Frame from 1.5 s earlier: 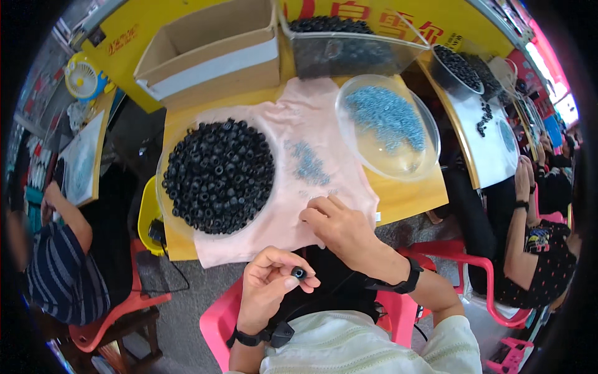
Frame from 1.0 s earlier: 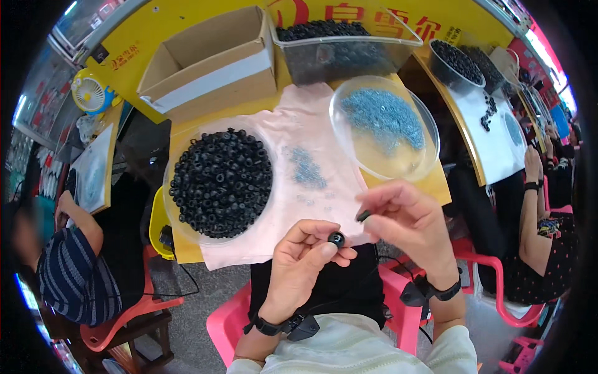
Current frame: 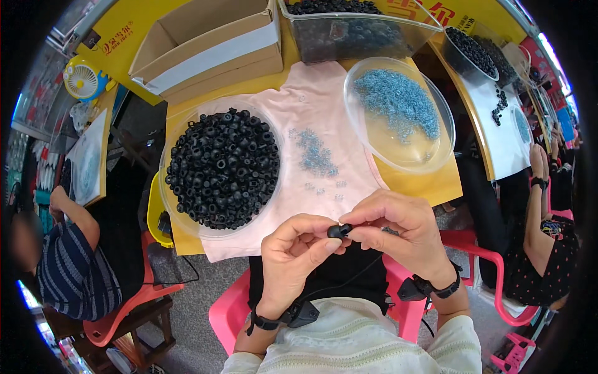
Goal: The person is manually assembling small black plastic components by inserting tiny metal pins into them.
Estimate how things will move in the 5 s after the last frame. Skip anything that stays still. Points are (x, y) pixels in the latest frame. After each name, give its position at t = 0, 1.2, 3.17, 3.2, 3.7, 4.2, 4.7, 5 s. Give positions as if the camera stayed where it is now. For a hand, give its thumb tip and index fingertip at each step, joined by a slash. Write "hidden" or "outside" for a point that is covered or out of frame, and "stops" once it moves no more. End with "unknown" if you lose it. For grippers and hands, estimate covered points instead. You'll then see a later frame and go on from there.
black plastic round cap: (335, 232) (345, 225) hidden hidden hidden hidden hidden hidden
black plastic round cap: hidden hidden hidden hidden (305, 238) (312, 249) (323, 250) (321, 249)
tiny metal spring pin: hidden hidden hidden hidden (346, 205) (355, 243) (337, 253) (333, 249)
left hand: (334, 241)/(333, 224) (334, 231)/(336, 222) (237, 175)/(229, 162) (238, 176)/(229, 162) (300, 243)/(295, 229) (305, 254)/(307, 232) (315, 257)/(315, 240) (315, 256)/(315, 239)
right hand: (355, 233)/(348, 218) (359, 231)/(355, 210) (353, 187)/(357, 179) (352, 195)/(356, 188) (352, 212)/(351, 205) (358, 251)/(355, 236) (342, 261)/(341, 246) (340, 255)/(341, 242)

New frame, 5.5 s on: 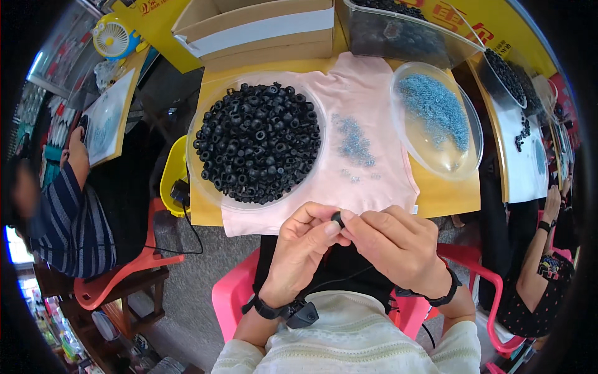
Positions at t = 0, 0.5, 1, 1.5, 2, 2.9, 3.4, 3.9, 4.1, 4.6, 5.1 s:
black plastic round cap: (337, 220) (322, 251) (328, 249) (331, 223) (354, 216) (361, 226) (366, 226) (371, 225) (372, 226) (371, 234) (402, 90)
small black plastic insert: hidden hidden hidden (350, 195) (377, 216) (374, 222) (372, 219) (373, 220) (373, 220) (391, 157) (402, 90)
left hand: (328, 223)/(334, 211) (314, 255)/(320, 239) (317, 254)/(324, 237) (322, 229)/(328, 213) (346, 223)/(349, 207) (354, 234)/(356, 218) (360, 237)/(356, 220) (361, 230)/(363, 219) (358, 222)/(362, 220) (356, 230)/(358, 233) (302, 195)/(310, 184)
right hand: (355, 238)/(350, 217) (306, 169)/(305, 164) (298, 171)/(293, 165) (362, 196)/(349, 182) (388, 220)/(381, 205) (382, 227)/(374, 213) (383, 223)/(377, 215) (379, 234)/(383, 213) (377, 234)/(384, 215) (375, 239)/(382, 228) (403, 103)/(413, 86)

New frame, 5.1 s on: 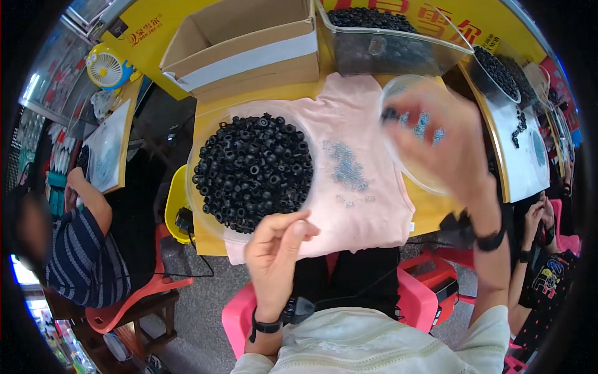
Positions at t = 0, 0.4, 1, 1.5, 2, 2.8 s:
black plastic round cap: hidden hidden hidden hidden (326, 241) (362, 263)
left hand: (298, 227)/(305, 215) (271, 193)/(266, 182) (273, 190)/(270, 179) (277, 187)/(273, 175) (322, 250)/(323, 233) (361, 275)/(365, 255)
right hand: (390, 129)/(400, 109) (420, 31)/(426, 28) (360, 212)/(362, 208) (371, 232)/(373, 223) (376, 238)/(373, 231) (381, 273)/(384, 259)

